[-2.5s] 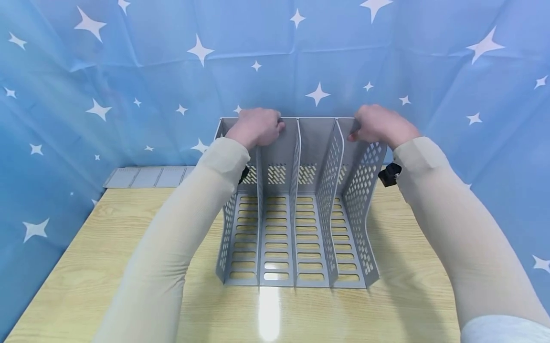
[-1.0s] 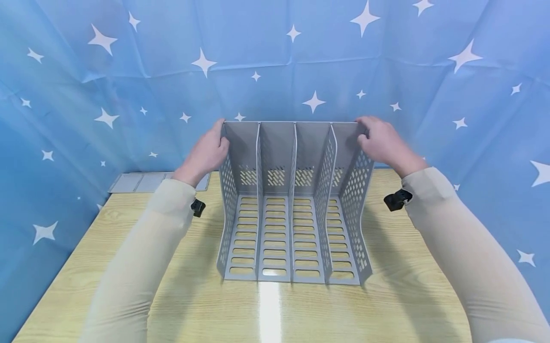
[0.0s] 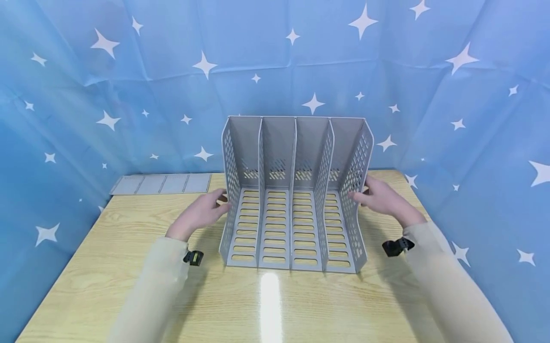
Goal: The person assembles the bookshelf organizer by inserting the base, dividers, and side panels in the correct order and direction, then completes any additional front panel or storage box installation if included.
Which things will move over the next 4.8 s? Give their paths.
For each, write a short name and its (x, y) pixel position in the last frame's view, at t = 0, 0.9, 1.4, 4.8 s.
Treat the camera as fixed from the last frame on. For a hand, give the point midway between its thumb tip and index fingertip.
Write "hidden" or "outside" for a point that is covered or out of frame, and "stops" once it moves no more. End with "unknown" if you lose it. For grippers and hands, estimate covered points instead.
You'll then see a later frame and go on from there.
long gray front panel: (161, 184) (161, 184) (161, 184) (168, 210)
left hand: (237, 196) (233, 216) (233, 204) (220, 212)
right hand: (357, 184) (359, 203) (372, 185) unknown

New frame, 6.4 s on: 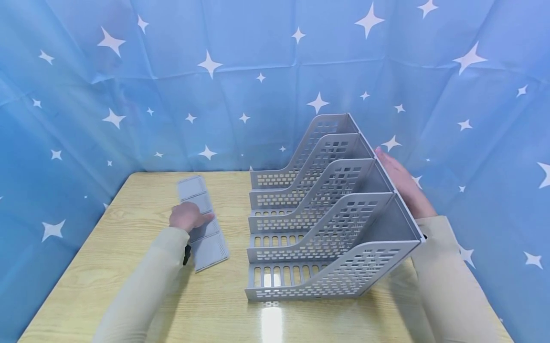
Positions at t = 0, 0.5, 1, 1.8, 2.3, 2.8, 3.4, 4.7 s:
long gray front panel: (202, 220) (217, 223) (225, 207) (225, 212) (224, 211) (225, 210) (228, 210) (240, 213)
left hand: (210, 220) (222, 219) (231, 197) (233, 199) (233, 199) (233, 198) (236, 198) (249, 204)
right hand: (376, 147) (367, 132) stops

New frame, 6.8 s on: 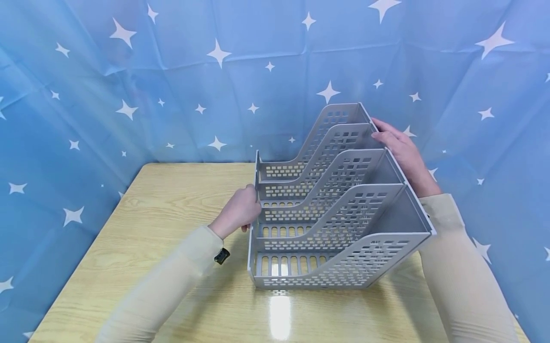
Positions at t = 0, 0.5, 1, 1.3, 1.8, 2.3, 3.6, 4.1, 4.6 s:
left hand: (261, 195) (271, 171) (272, 171) (273, 175) (274, 177) (274, 178) (274, 183) (269, 182) (263, 166)

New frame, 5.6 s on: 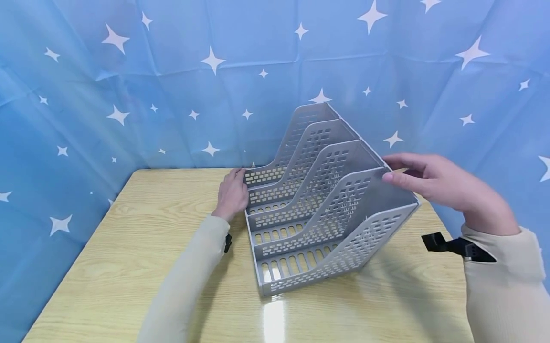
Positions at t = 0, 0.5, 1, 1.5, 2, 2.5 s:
gray slotted file organizer: (314, 202) (301, 198) (296, 188) (291, 174) (286, 169) (285, 168)
long gray front panel: (250, 227) (246, 236) (265, 241) (283, 233) (283, 227) (285, 227)
left hand: (250, 175) (230, 195) (241, 194) (251, 199) stops
right hand: (392, 168) (388, 167) (388, 151) (361, 151) (350, 185) (350, 188)

